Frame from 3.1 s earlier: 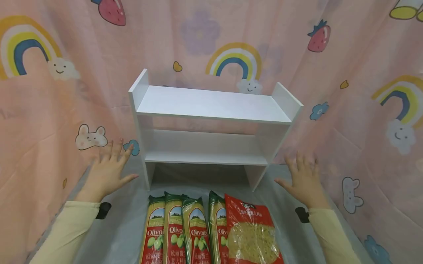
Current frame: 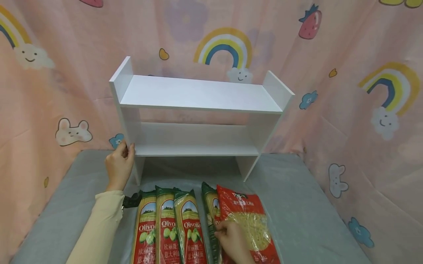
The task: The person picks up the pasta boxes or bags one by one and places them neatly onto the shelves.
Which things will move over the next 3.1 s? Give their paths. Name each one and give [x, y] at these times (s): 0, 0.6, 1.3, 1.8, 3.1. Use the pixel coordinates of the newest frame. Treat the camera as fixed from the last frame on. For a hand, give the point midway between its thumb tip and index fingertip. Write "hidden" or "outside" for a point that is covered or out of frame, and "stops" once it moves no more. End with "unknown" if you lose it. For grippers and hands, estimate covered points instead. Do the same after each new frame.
right hand: [220, 230] [224, 236] [223, 247] [225, 247] unknown

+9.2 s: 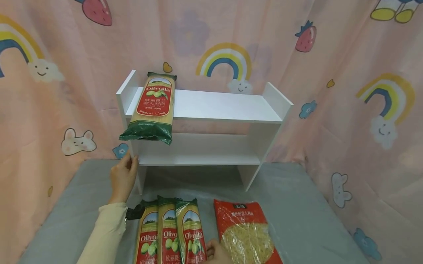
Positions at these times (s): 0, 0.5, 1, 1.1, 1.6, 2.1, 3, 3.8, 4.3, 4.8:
green and yellow Olivoila spaghetti bag: [192, 238] [192, 238] [192, 239] [193, 239] [193, 238] [194, 237] [202, 232] [212, 221] [218, 209] [223, 202]

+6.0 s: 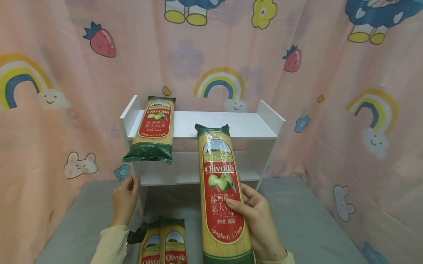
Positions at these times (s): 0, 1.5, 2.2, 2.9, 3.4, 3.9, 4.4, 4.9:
green and yellow Olivoila spaghetti bag: [222, 192] [202, 141] [202, 140] [195, 130] stops
left hand: [144, 174] [143, 174] [143, 173] [143, 173] [145, 178] [143, 182] [144, 176] [144, 176]
right hand: [232, 189] [217, 134] [217, 148] [212, 147] [215, 148] [223, 203] [202, 253] outside

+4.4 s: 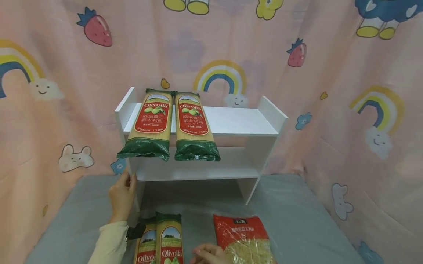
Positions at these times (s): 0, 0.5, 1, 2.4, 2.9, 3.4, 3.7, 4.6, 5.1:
green and yellow Olivoila spaghetti bag: [170, 244] [170, 244] [170, 244] [170, 249] [170, 250] [168, 249] [168, 249] [170, 253] [173, 253]
right hand: [199, 250] [197, 261] [195, 263] outside outside outside outside [181, 261] [184, 263]

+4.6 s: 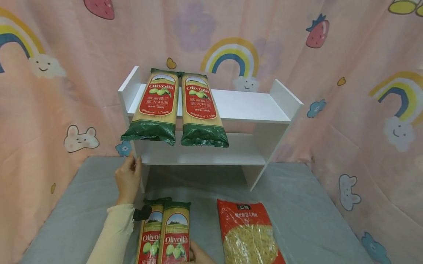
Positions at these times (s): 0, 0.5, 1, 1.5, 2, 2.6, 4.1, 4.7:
green and yellow Olivoila spaghetti bag: [175, 240] [178, 239] [180, 239] [189, 238] [195, 237] [214, 230] [272, 181] [253, 143]
right hand: [185, 245] [187, 247] [187, 250] [195, 249] [201, 247] [220, 233] [280, 172] [263, 134]

